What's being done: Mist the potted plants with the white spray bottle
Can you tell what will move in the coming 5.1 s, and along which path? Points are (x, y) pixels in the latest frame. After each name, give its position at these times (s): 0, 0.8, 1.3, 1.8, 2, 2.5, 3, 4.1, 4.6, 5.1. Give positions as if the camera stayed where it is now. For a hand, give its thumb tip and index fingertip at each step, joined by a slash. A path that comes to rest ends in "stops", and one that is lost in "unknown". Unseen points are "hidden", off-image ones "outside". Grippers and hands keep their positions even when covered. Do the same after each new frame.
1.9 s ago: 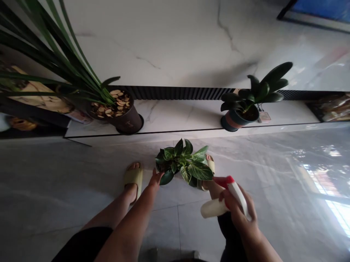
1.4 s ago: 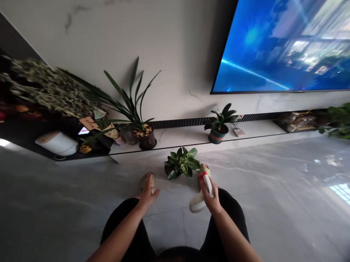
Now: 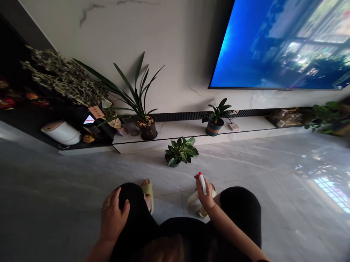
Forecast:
white spray bottle with red nozzle: (198, 194) (199, 198) (200, 199) (201, 201) (200, 199) (201, 199) (203, 200) (195, 187) (193, 184) hidden
left hand: (126, 198)/(121, 187) (127, 198)/(121, 187) (127, 198)/(122, 186) (128, 197)/(123, 186) (128, 197)/(122, 186) (127, 198)/(122, 187) (127, 198)/(123, 186) (125, 200)/(120, 189) (122, 202)/(118, 191) (121, 203)/(117, 192)
right hand: (197, 180)/(196, 177) (197, 183)/(196, 182) (197, 185)/(197, 189) (197, 186)/(197, 192) (196, 186)/(195, 186) (197, 186)/(196, 186) (198, 186)/(198, 188) (191, 176)/(190, 175) (189, 172)/(189, 172) unknown

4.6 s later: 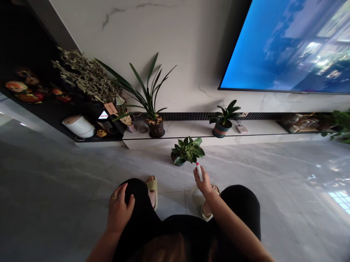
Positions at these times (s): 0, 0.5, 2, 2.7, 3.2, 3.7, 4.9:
white spray bottle with red nozzle: (199, 183) hidden (194, 189) (195, 195) (194, 198) (194, 197) (200, 196)
left hand: (131, 194)/(128, 183) (130, 195)/(127, 184) (133, 200)/(136, 191) (133, 200)/(137, 191) (135, 198)/(139, 189) stops

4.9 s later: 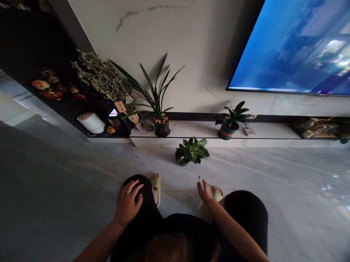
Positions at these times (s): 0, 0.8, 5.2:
white spray bottle with red nozzle: (203, 197) (202, 194) (216, 186)
left hand: (139, 193)/(143, 185) (140, 193)/(144, 185) (143, 187)/(146, 181)
right hand: (198, 181)/(197, 181) (197, 180)/(198, 179) (215, 172)/(213, 174)

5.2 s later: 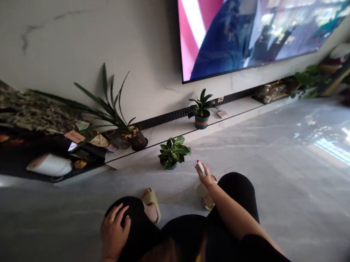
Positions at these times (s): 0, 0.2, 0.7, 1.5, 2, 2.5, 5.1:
left hand: (126, 215)/(128, 207) (127, 211)/(129, 204) (130, 208)/(131, 201) (130, 209)/(131, 202) (130, 209)/(131, 202) (129, 209)/(132, 202) (127, 215)/(129, 206)

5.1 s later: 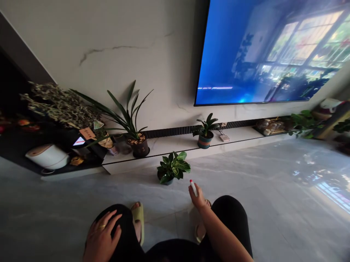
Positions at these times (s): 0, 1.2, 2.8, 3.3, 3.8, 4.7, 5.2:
white spray bottle with red nozzle: hidden (194, 200) hidden hidden hidden (176, 205) (181, 209)
left hand: (117, 225)/(121, 215) (119, 225)/(123, 215) (112, 232)/(117, 221) (109, 237)/(114, 225) stops

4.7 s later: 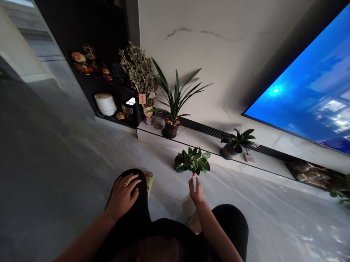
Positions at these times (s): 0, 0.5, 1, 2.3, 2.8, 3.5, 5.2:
white spray bottle with red nozzle: (192, 194) (193, 200) (194, 203) (190, 190) (172, 192) (170, 179) (169, 186)
left hand: (136, 188)/(141, 181) (137, 187)/(142, 181) (138, 187)/(143, 181) (159, 194)/(166, 182) (181, 183)/(180, 173) (178, 167)/(176, 165) (176, 171)/(174, 175)
right hand: (190, 180)/(190, 180) (192, 182)/(193, 181) (191, 186)/(192, 185) (188, 184)/(192, 175) (178, 192)/(188, 174) (223, 204)/(221, 201) (224, 203)/(222, 202)

